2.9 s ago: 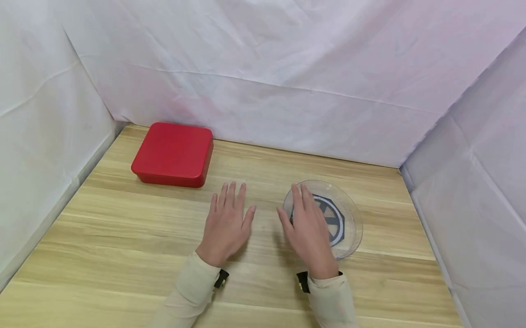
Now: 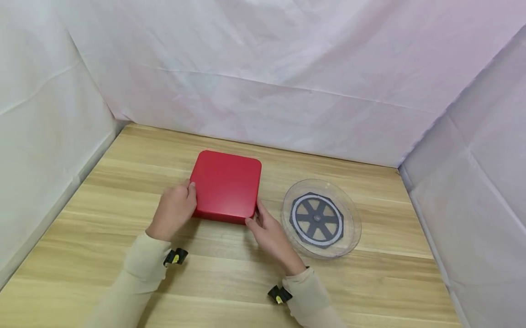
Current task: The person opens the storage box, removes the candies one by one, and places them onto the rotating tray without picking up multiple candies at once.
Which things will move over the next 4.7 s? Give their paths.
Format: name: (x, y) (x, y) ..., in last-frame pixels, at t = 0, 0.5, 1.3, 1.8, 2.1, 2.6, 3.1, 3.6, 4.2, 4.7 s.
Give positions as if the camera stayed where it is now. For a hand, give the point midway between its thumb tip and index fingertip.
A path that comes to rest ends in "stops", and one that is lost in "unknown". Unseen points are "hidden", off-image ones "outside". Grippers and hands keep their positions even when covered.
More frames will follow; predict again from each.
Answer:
red square box lid: (225, 183) (233, 199) (238, 210) (238, 215) stops
red square storage box: (221, 218) (231, 235) (235, 249) (235, 254) (235, 254) (234, 255) stops
left hand: (193, 187) (197, 202) (200, 221) (200, 203) (201, 195) (205, 200) stops
right hand: (251, 205) (260, 221) (268, 232) (274, 221) (271, 213) (267, 212) (265, 213) (269, 212) stops

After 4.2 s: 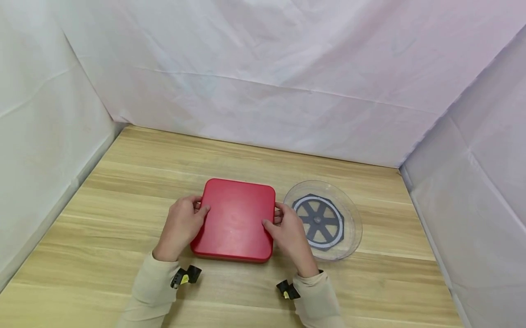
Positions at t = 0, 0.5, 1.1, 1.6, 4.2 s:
right hand: (267, 214) (269, 211) (275, 208) (274, 206) (291, 215)

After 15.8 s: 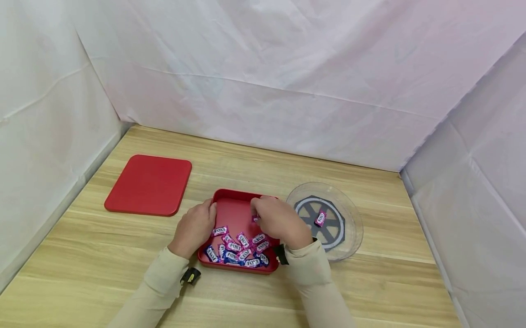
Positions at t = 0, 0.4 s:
pink wrapped candy: (256, 220) (273, 214)
right hand: (253, 223) (269, 217)

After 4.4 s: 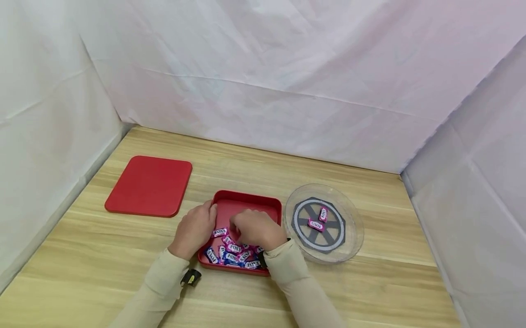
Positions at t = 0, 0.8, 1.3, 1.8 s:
pink wrapped candy: (244, 244) (243, 233) (242, 226) (272, 218)
right hand: (236, 241) (240, 238) (237, 227) (263, 208)

